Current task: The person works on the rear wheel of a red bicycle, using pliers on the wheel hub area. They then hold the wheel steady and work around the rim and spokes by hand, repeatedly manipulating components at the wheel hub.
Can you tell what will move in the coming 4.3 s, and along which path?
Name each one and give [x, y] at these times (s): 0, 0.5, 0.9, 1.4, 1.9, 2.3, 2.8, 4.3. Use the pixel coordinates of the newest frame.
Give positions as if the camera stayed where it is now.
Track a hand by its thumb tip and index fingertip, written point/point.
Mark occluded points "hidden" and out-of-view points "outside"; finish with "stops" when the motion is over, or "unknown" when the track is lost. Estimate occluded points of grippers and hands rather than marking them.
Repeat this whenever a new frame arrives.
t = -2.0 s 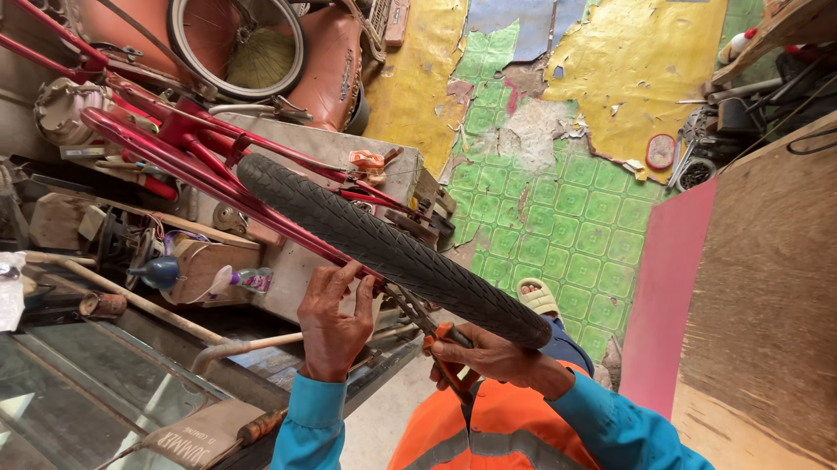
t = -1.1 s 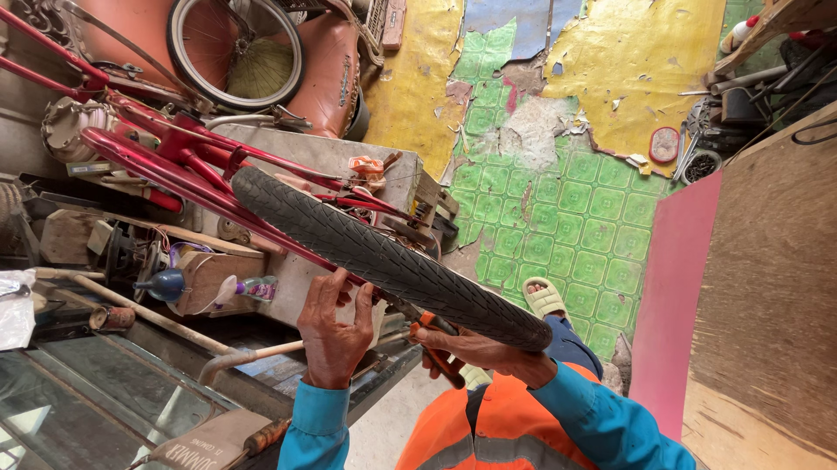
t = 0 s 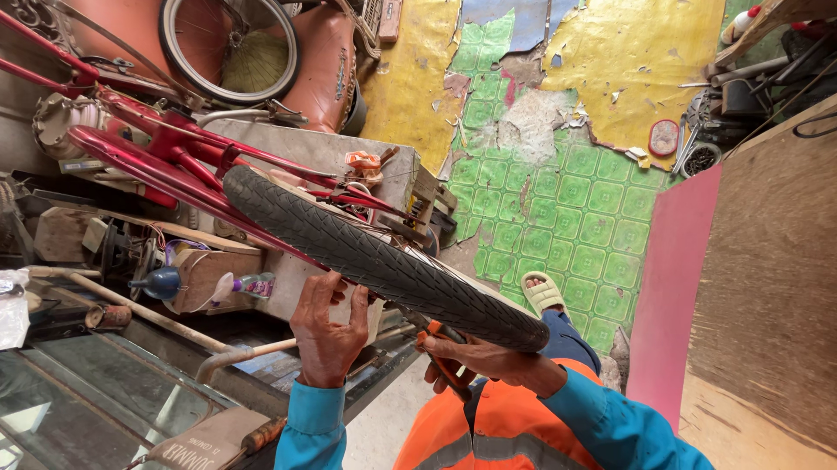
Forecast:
orange-handled long-nose pliers: [430, 330] [424, 329] [432, 348] [430, 357] [437, 351] [440, 352] [445, 353] [433, 351]
red bicycle: [268, 200] [270, 208] [272, 228] [264, 237] [271, 229] [276, 231] stops
left hand: [365, 288]/[346, 274] [364, 286]/[347, 272] [363, 305]/[351, 292] [352, 315]/[346, 319] [359, 308]/[337, 316] [364, 310]/[346, 312] [353, 317]/[344, 306] [373, 305]/[368, 305]
right hand: [424, 340]/[423, 352] [418, 333]/[417, 350] [427, 356]/[426, 365] [427, 365]/[427, 374] [433, 361]/[435, 372] [437, 362]/[439, 373] [440, 366]/[442, 373] [428, 359]/[427, 377]

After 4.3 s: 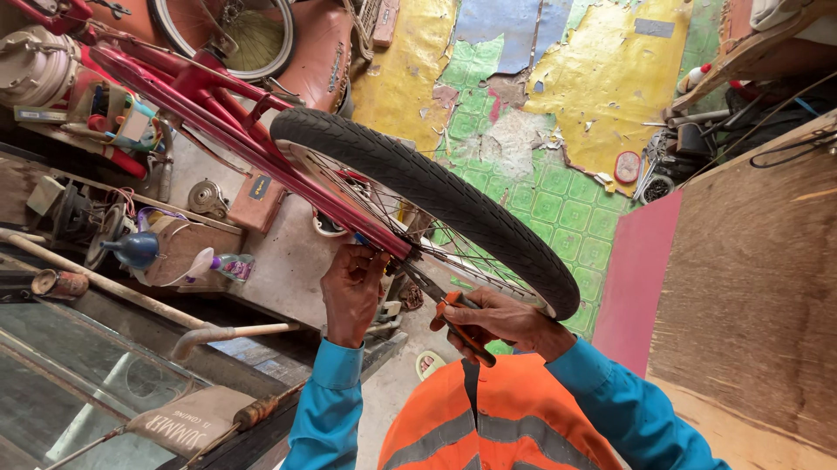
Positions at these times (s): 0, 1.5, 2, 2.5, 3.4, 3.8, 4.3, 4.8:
orange-handled long-nose pliers: [449, 303] [490, 332] [417, 303] [407, 309] [429, 331] [423, 341] [467, 355] [653, 293]
red bicycle: [290, 163] [244, 173] [234, 199] [240, 202] [255, 190] [255, 194] [252, 199] [252, 180]
left hand: [383, 255]/[376, 256] [358, 225]/[368, 236] [354, 248]/[369, 268] [355, 259]/[371, 269] [348, 241]/[328, 203] [369, 258]/[364, 226] [403, 283]/[398, 251] [480, 313]/[456, 269]
right hand: [446, 308]/[438, 332] [496, 361]/[466, 343] [412, 316]/[401, 313] [404, 325]/[394, 320] [427, 347]/[417, 344] [423, 359]/[410, 354] [466, 378]/[446, 362] [652, 324]/[616, 304]

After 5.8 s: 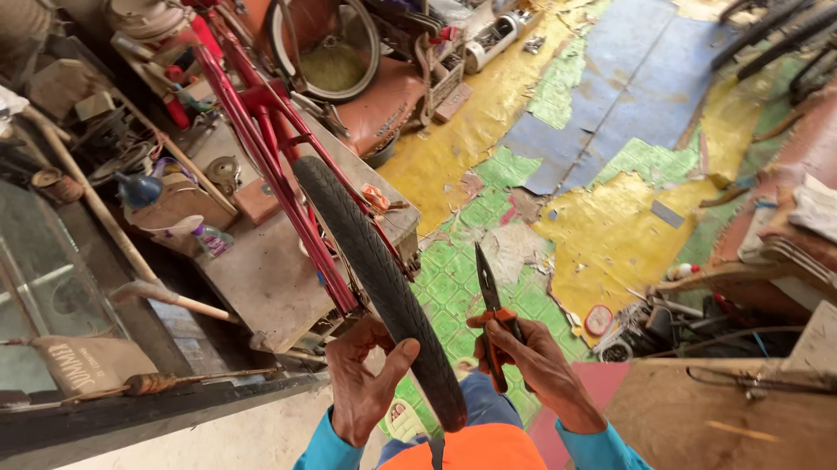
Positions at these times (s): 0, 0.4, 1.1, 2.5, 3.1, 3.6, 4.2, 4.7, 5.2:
orange-handled long-nose pliers: [496, 315] [502, 257] [477, 228] [443, 172] [447, 175] [448, 187] [453, 185] [455, 164] [511, 75]
red bicycle: [303, 180] [291, 172] [290, 180] [298, 187] [291, 191] [292, 190] [271, 174] [271, 174] hidden
left hand: [412, 344]/[401, 352] [336, 314]/[337, 310] [392, 372]/[312, 381] [418, 359]/[403, 382] [386, 316]/[362, 343] [391, 300]/[359, 316] [469, 194]/[440, 197] [451, 156]/[461, 153] [514, 64]/[517, 70]
right hand: [495, 322]/[471, 325] [508, 257]/[487, 269] [486, 222]/[478, 238] [452, 163]/[451, 180] [455, 167]/[456, 185] [455, 181]/[457, 199] [459, 173]/[462, 194] [481, 148]/[486, 166] [539, 65]/[536, 84]

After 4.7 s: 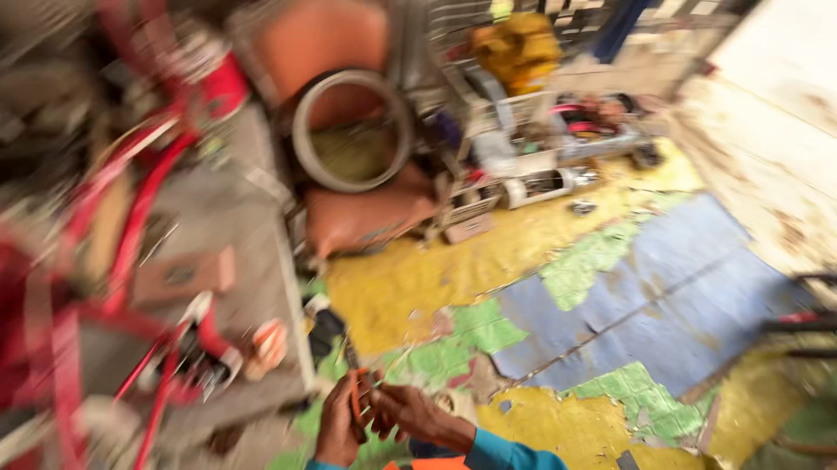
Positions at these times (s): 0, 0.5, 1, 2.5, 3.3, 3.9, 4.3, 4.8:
orange-handled long-nose pliers: [357, 379] [461, 309] [525, 276] [588, 204] [588, 193] [591, 188] [606, 158] [606, 158]
left hand: [348, 376]/[366, 373] [490, 289]/[492, 294] [555, 236]/[564, 249] [624, 148]/[615, 159] [626, 129]/[619, 139] [641, 126]/[632, 134] [627, 136]/[610, 135] [649, 147]/[638, 153]
right hand: [376, 395]/[376, 415] [505, 317]/[495, 334] [560, 248]/[545, 255] [639, 156]/[633, 160] [641, 143]/[635, 148] [645, 129]/[633, 133] [649, 143]/[633, 164] [665, 154]/[652, 171]

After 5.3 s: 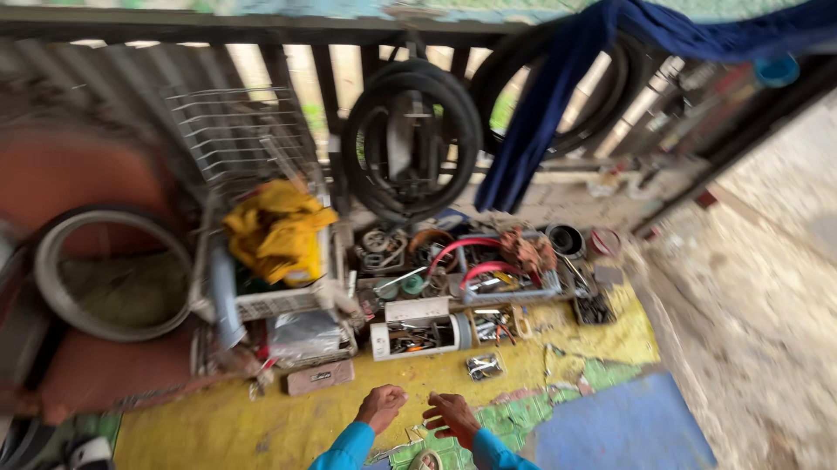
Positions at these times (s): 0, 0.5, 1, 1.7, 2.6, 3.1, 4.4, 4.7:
left hand: [417, 387]/[412, 387] outside outside unknown
right hand: [424, 385]/[419, 398] outside outside outside outside outside outside outside

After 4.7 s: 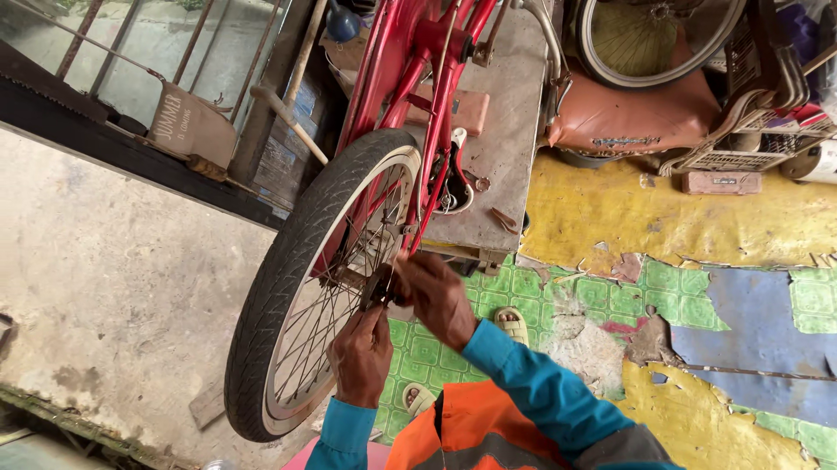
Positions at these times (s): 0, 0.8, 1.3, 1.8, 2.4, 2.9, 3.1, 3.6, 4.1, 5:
orange and white rag: [402, 265] [451, 288] [411, 229] [413, 249] [394, 221] [401, 219] [415, 228] [456, 226] [498, 224] [457, 253]
left hand: [382, 314]/[382, 306] [387, 285]/[374, 270] [381, 242]/[384, 230] [372, 237]/[391, 252] [391, 235]/[400, 236] [391, 237]/[399, 233] [394, 235]/[395, 230] [403, 241]/[394, 226] [407, 237]/[400, 221] [408, 237]/[405, 226]
right hand: [405, 279]/[396, 260] [467, 277]/[455, 268] [397, 244]/[392, 225] [402, 273]/[391, 245] [398, 229]/[392, 211] [406, 235]/[403, 222] [411, 247]/[405, 234] [423, 228]/[415, 201] [408, 216]/[397, 209] [405, 213]/[408, 215]

